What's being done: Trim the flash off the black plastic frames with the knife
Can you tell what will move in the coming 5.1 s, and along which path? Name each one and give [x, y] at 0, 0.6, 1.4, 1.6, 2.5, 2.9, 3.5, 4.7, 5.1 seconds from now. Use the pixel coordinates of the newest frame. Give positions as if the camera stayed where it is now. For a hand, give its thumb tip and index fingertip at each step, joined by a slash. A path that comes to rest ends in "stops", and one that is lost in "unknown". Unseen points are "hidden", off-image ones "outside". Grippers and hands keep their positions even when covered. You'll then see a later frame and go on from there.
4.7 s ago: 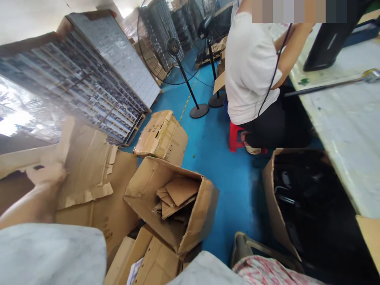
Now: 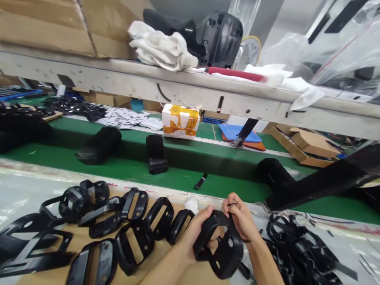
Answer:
black plastic frame: [218, 244] [191, 212] [219, 223] [215, 221] [212, 226] [208, 224] [208, 226] [217, 243] [229, 234]
left hand: [213, 204]/[216, 221] [193, 189]/[196, 203] [207, 205]/[217, 211] [212, 215]/[213, 207] [209, 222]/[211, 221] [207, 221]/[208, 212] [209, 225]/[209, 214] [205, 214]/[205, 228] [214, 222]/[216, 234]
right hand: [228, 207]/[231, 202] [200, 190]/[200, 195] [224, 214]/[218, 206] [222, 211]/[221, 201] [221, 209]/[220, 209] [221, 210]/[218, 211] [217, 211]/[213, 203] [212, 217]/[207, 218] [232, 209]/[226, 215]

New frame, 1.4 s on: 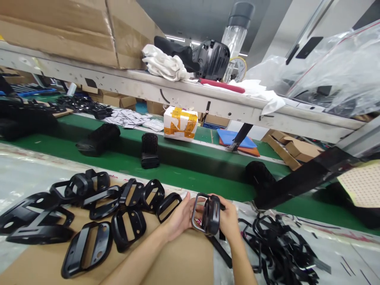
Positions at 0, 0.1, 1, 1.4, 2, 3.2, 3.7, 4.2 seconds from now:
black plastic frame: [207, 215] [204, 213] [201, 218] [198, 215] [197, 217] [204, 230] [216, 224] [218, 227]
left hand: [197, 195]/[206, 202] [201, 204]/[203, 200] [198, 212]/[200, 213] [196, 210]/[199, 204] [197, 214]/[199, 206] [194, 202]/[193, 216] [202, 209]/[204, 222] [203, 214]/[200, 230]
right hand: [212, 205]/[207, 198] [211, 203]/[211, 195] [210, 201]/[209, 201] [210, 202]/[207, 202] [206, 203]/[203, 195] [201, 206]/[197, 208] [219, 200]/[214, 207] [218, 204]/[218, 210]

